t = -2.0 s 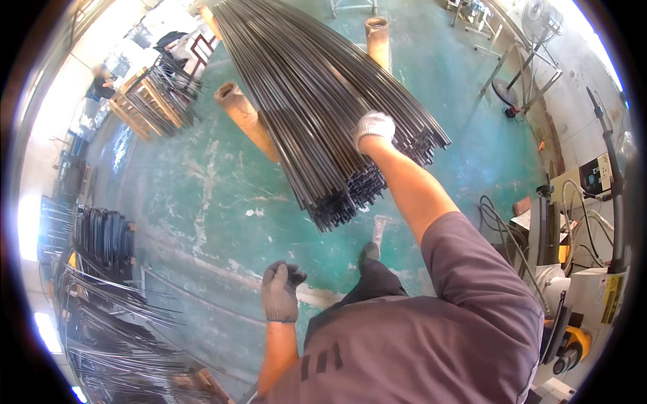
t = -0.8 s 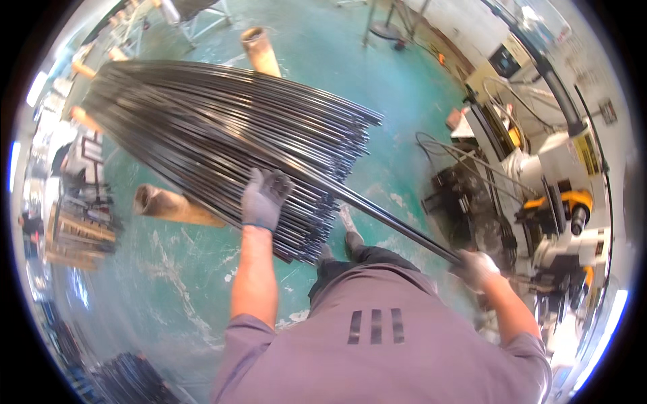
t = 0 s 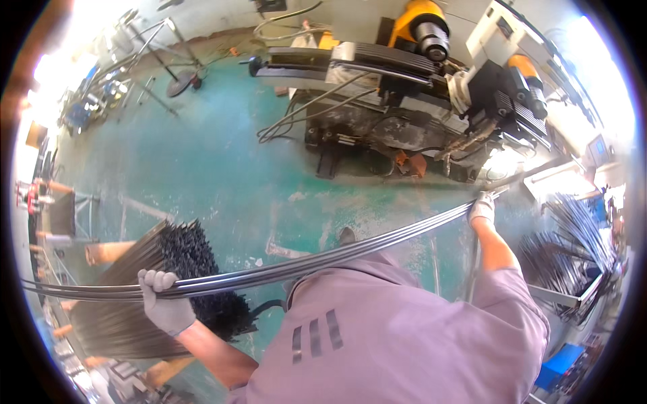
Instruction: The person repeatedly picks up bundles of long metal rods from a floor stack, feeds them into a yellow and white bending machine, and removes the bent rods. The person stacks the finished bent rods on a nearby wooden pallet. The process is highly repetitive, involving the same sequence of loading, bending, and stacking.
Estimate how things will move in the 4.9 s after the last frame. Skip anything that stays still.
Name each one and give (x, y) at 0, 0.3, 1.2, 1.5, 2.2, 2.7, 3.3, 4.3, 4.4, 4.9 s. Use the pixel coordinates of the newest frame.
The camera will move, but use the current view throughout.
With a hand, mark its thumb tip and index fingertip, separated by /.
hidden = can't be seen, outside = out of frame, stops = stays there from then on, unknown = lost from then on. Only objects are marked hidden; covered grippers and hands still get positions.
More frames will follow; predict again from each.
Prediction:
bundle of long dark metal rods: (265, 275) (351, 190) (425, 83) (438, 83) (443, 87) (443, 86) (409, 78) (367, 81) (367, 79) (437, 116)
left hand: (141, 281)/(144, 279) (237, 173)/(242, 162) (253, 57)/(263, 55) (261, 60)/(271, 61) (281, 56)/(289, 55) (276, 55)/(284, 55) (255, 57)/(268, 55) (158, 82)/(161, 79) (172, 82)/(168, 80) (165, 97)/(175, 101)
right hand: (470, 203)/(472, 200) (438, 188)/(433, 182) (476, 94)/(469, 96) (474, 92)/(469, 95) (463, 87)/(461, 92) (473, 92)/(470, 96) (498, 102)/(485, 106) (440, 232)/(444, 226) (430, 208)/(433, 205) (436, 173)/(433, 176)

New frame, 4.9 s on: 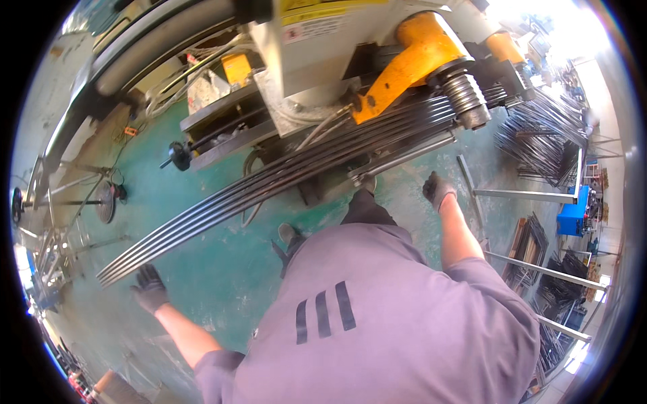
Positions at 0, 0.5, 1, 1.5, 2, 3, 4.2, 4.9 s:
bundle of long dark metal rods: (409, 121) (409, 121) (409, 121) (432, 90) (430, 91) (475, 95) (420, 95) (476, 96)
left hand: (129, 283)/(136, 270) (303, 226)/(298, 216) (326, 174)/(322, 165) (313, 171)/(302, 165) (265, 182)/(251, 168) unknown
right hand: (431, 171)/(431, 176) (428, 152)/(427, 158) (443, 165)/(440, 169) (482, 88)/(471, 82) (475, 72)/(472, 71) stops

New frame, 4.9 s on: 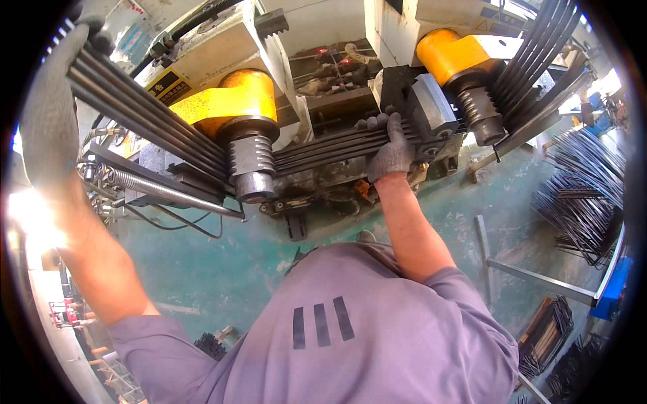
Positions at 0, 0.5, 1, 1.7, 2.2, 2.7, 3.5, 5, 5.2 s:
bundle of long dark metal rods: (329, 150) (338, 158) (340, 160) (346, 167) (338, 263) (255, 368) outside hidden hidden
left hand: (85, 29)/(103, 20) (100, 84)/(111, 67) (98, 87)/(107, 78) (85, 130)/(90, 112) (194, 401)/(187, 399) outside outside outside outside
right hand: (395, 114)/(388, 113) (389, 125)/(384, 127) (382, 132)/(382, 128) (387, 140)/(384, 130) (380, 212)/(370, 213) (189, 364)/(195, 359) unknown

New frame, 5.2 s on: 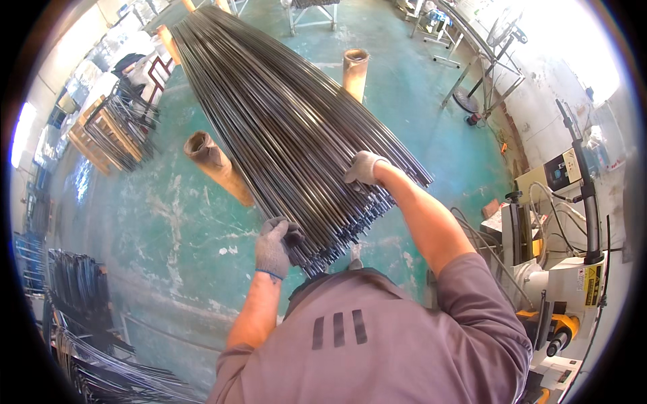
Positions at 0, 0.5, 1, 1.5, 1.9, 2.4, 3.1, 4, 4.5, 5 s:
bundle of long dark metal rods: hidden (287, 102) (281, 100) (299, 149) (311, 181) (374, 229) (468, 286) (498, 338) (498, 334) (492, 344)
left hand: (283, 222)/(285, 219) (303, 227)/(305, 224) (305, 217)/(307, 216) (316, 160)/(327, 167) (354, 202)/(358, 207) (449, 216)/(452, 220) (551, 215)/(551, 216) (541, 228)/(541, 235) (540, 233)/(539, 238) (535, 210)/(534, 216)
right hand: (344, 177)/(356, 179) (349, 180)/(360, 175) (344, 179)/(350, 177) (428, 357)/(440, 356) (437, 362)/(439, 363) (445, 381)/(455, 374) (481, 373)/(482, 370) (515, 373)/(513, 371) (525, 355)/(515, 356) (516, 380)/(512, 379)

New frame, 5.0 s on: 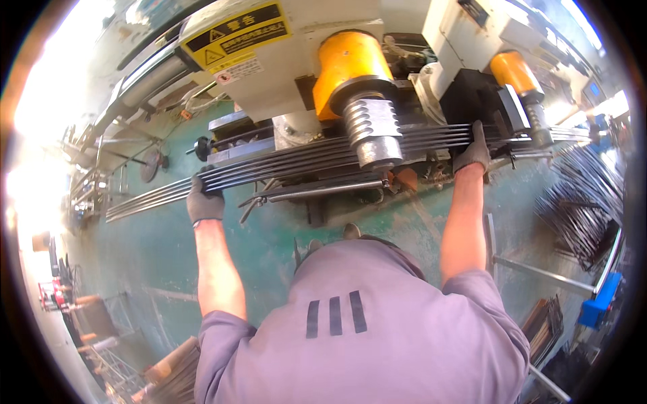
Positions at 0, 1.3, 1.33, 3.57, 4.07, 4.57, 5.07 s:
bundle of long dark metal rods: (404, 141) (194, 181) (193, 181) (433, 140) (433, 140) (469, 135) (454, 134)
left hand: (191, 177)/(200, 169) (122, 215)/(124, 213) (123, 214)/(124, 213) (277, 221)/(273, 210) (297, 212)/(294, 204) (224, 196)/(217, 190) (204, 174)/(201, 166)
right hand: (469, 121)/(465, 122) (486, 242)/(474, 247) (488, 243)/(477, 248) (434, 211)/(433, 217) (439, 240)/(438, 246) (476, 142)/(462, 135) (454, 113)/(452, 111)

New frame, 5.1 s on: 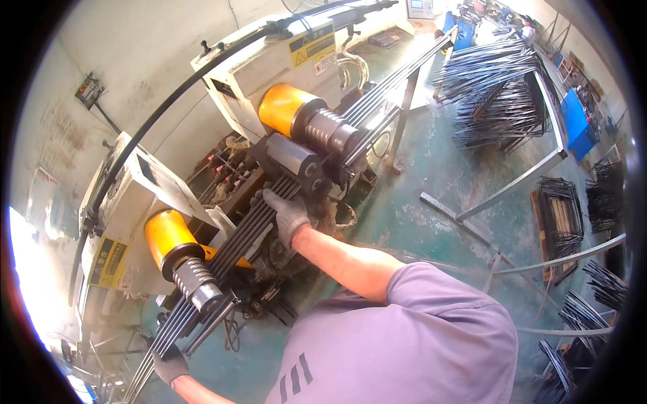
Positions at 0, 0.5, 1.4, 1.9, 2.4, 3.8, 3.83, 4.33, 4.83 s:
bundle of long dark metal rods: (248, 232) (250, 230) (251, 234) (250, 234) (248, 238) (255, 238) (255, 239) (256, 237) (297, 275)
left hand: (166, 346)/(161, 341) (87, 346)/(90, 337) (38, 217)/(46, 200) (37, 217)/(44, 206) (36, 210)/(41, 206) (70, 252)/(75, 248) (70, 252)/(73, 246) (71, 259)/(63, 246) outside
right hand: (267, 192)/(268, 190) (263, 194)/(267, 188) (268, 193)/(270, 183) (272, 190)/(272, 181) (268, 194)/(269, 185) (276, 205)/(276, 197) (276, 205)/(275, 198) (275, 204)/(273, 198) (310, 214)/(303, 213)

